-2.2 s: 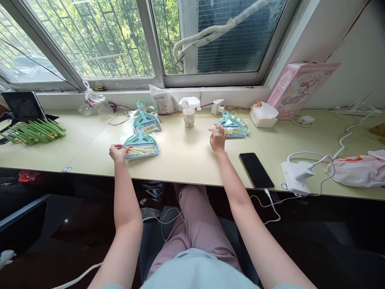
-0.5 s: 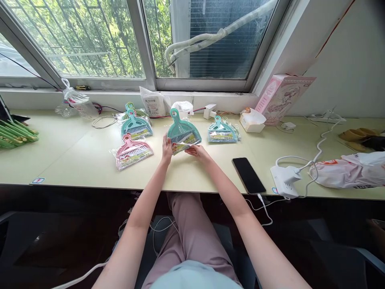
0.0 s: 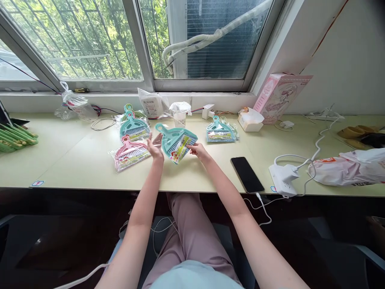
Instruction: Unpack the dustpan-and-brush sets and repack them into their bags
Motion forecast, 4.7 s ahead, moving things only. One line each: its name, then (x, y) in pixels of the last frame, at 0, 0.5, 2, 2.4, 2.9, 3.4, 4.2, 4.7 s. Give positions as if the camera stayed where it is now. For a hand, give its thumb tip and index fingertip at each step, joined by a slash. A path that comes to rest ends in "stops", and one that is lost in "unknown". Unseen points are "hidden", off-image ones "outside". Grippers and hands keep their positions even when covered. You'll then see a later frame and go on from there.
teal dustpan: (176, 140) (184, 133) (192, 140) (186, 146) (173, 154) (172, 153) (173, 152) (170, 138)
teal hand brush: (178, 143) (185, 135) (194, 139) (190, 146) (208, 156) (196, 156) (198, 155) (191, 149)
clear plastic bag: (160, 138) (125, 146) (117, 147) stops
yellow printed label card: (181, 149) (187, 140) (219, 152) stops
left hand: (146, 135)/(152, 130) (142, 132)/(135, 128) (188, 148)/(188, 141) (181, 142)/(184, 137) (163, 144)/(163, 149) (159, 142)/(160, 141) (164, 144)/(163, 144) (159, 136)/(160, 132)
right hand: (185, 146)/(188, 146) (191, 139)/(194, 141) (191, 140)/(196, 134) (189, 140)/(193, 142) (203, 147)/(208, 147) (199, 143)/(201, 144) (203, 146)/(203, 145) (196, 139)/(195, 138)

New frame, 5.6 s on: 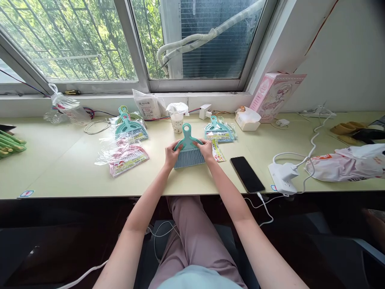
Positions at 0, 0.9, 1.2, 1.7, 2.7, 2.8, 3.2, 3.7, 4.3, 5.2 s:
teal dustpan: (188, 149) (177, 135) (187, 137) (185, 137) (183, 139) (180, 140) (176, 149) (178, 147) (182, 141) (192, 130)
teal hand brush: (189, 153) (178, 138) (188, 140) (187, 139) (184, 141) (182, 143) (178, 150) (180, 149) (184, 143) (193, 133)
clear plastic bag: (113, 152) (113, 152) (113, 152) (113, 152) (115, 150) (115, 150) (139, 135) (161, 134) (173, 135) (187, 125)
yellow printed label card: (217, 152) (205, 156) (189, 149) (190, 145) (188, 147) (186, 148) (185, 154) (186, 153) (189, 149) (200, 141)
left hand: (183, 144)/(183, 140) (165, 138)/(166, 141) (175, 141)/(174, 142) (185, 146)/(173, 140) unknown

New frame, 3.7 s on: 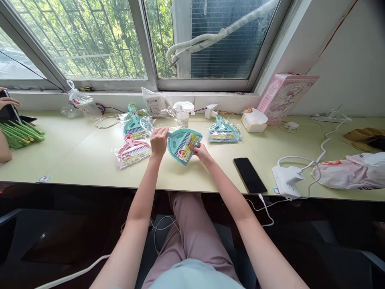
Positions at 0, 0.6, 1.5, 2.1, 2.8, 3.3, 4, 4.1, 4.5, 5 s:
teal dustpan: (182, 144) (187, 139) (196, 129) (193, 130) (200, 127) (204, 126) (203, 127) (203, 127) (190, 129) (188, 129)
teal hand brush: (183, 146) (188, 141) (197, 131) (194, 132) (201, 130) (205, 129) (203, 129) (204, 130) (191, 131) (189, 131)
clear plastic bag: (167, 131) (178, 132) (193, 123) (190, 126) (199, 125) (205, 125) (203, 129) (204, 130) (191, 131) (189, 131)
yellow printed label card: (189, 149) (190, 146) (200, 138) (197, 138) (203, 135) (206, 134) (204, 135) (204, 136) (194, 137) (192, 137)
left hand: (169, 133)/(172, 129) (187, 138)/(191, 136) (191, 140)/(188, 135) (190, 140)/(185, 136) (189, 142)/(192, 149) (196, 146)/(196, 150) (196, 153)/(195, 149) (193, 152)/(195, 147) (186, 137)/(185, 136) (183, 138)/(181, 136)
right hand: (187, 146)/(190, 144) (189, 144)/(191, 141) (200, 138)/(202, 135) (202, 137)/(202, 134) (205, 136)/(206, 134) (207, 136)/(209, 134) (205, 137)/(207, 135) (206, 137)/(208, 135) (196, 137)/(196, 137) (199, 144)/(200, 142)

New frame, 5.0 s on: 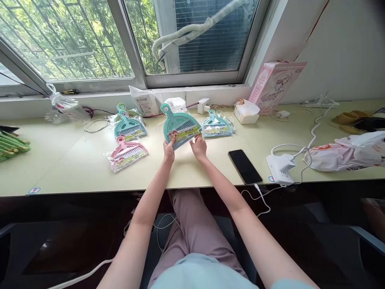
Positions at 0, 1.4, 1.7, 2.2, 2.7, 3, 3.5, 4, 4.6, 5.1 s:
teal dustpan: (180, 126) (183, 128) (179, 129) (180, 132) (182, 132) (176, 129) (179, 131) (179, 131) (182, 134) (183, 133)
teal hand brush: (181, 128) (184, 131) (181, 132) (181, 135) (184, 134) (178, 132) (180, 134) (180, 133) (183, 137) (184, 136)
clear plastic bag: (181, 128) (183, 131) (180, 132) (181, 135) (183, 134) (177, 132) (180, 134) (180, 134) (182, 137) (183, 135)
left hand: (176, 135)/(174, 133) (183, 142)/(177, 136) (181, 142)/(171, 136) (179, 144)/(175, 137) (181, 145)/(177, 135) (176, 141)/(170, 134) (178, 141)/(171, 135) (178, 141)/(171, 135) (180, 145)/(176, 137) (182, 145)/(177, 134)
right hand: (192, 140)/(194, 138) (200, 129)/(197, 137) (196, 133)/(192, 130) (197, 133)/(199, 137) (197, 132)/(199, 135) (200, 129)/(196, 135) (195, 134)/(198, 136) (196, 133)/(199, 134) (195, 134)/(196, 136) (194, 133)/(197, 130)

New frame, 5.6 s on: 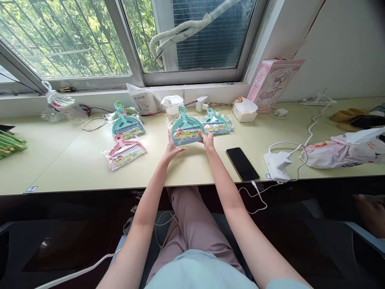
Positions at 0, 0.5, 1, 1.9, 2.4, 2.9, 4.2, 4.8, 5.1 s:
teal dustpan: (187, 128) (176, 128) (199, 116) (217, 127) stops
teal hand brush: (188, 130) (176, 130) (199, 119) (217, 129) stops
clear plastic bag: (187, 129) (176, 129) (199, 118) (217, 128) stops
yellow printed label card: (188, 133) (177, 135) (200, 123) (216, 132) stops
pink dustpan: (125, 151) (125, 151) (125, 151) (125, 151) (125, 153) (130, 134) (171, 131) (175, 133) (172, 137)
pink hand brush: (126, 153) (126, 153) (126, 153) (126, 153) (126, 155) (131, 137) (172, 134) (176, 135) (173, 139)
clear plastic bag: (125, 153) (125, 153) (125, 153) (125, 153) (125, 155) (130, 137) (171, 134) (175, 134) (169, 140)
yellow printed label card: (127, 157) (127, 157) (127, 157) (127, 157) (127, 160) (132, 147) (173, 140) (179, 142) (178, 143)
left hand: (186, 147)/(174, 129) (167, 137)/(167, 137) (167, 135)/(172, 136) (121, 150)/(108, 147) (116, 162)/(110, 163) (116, 144)/(115, 145) (161, 135)/(159, 131) (163, 134)/(162, 131) (152, 135)/(158, 134)

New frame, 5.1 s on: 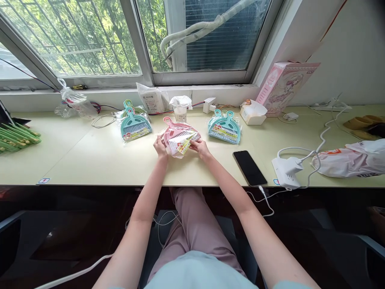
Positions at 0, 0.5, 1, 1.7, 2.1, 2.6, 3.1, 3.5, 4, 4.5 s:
pink dustpan: (180, 136) (180, 137) (185, 131) (184, 131) (191, 137) (191, 138) (172, 130) (180, 145) (180, 146) (176, 139)
pink hand brush: (181, 139) (181, 139) (186, 133) (186, 132) (193, 137) (195, 138) (209, 139) (209, 148) (210, 157) (188, 156)
clear plastic bag: (176, 140) (130, 139) (133, 148) stops
yellow printed label card: (187, 143) (189, 142) (193, 139) (193, 152) (193, 152) (193, 152) (193, 152) (193, 152) (193, 152) hidden
left hand: (160, 134)/(166, 133) (129, 142)/(121, 146) (174, 135)/(173, 128) (178, 144)/(175, 132) (187, 151)/(187, 139) (185, 145)/(187, 134) (158, 132)/(160, 130) (168, 140)/(170, 140) (168, 139)/(167, 138) (166, 134)/(166, 132)
right hand: (188, 140)/(190, 141) (190, 138)/(191, 140) (195, 137)/(196, 137) (187, 141)/(189, 134) (190, 140)/(192, 134) (193, 135)/(195, 137) (209, 132)/(210, 135) unknown

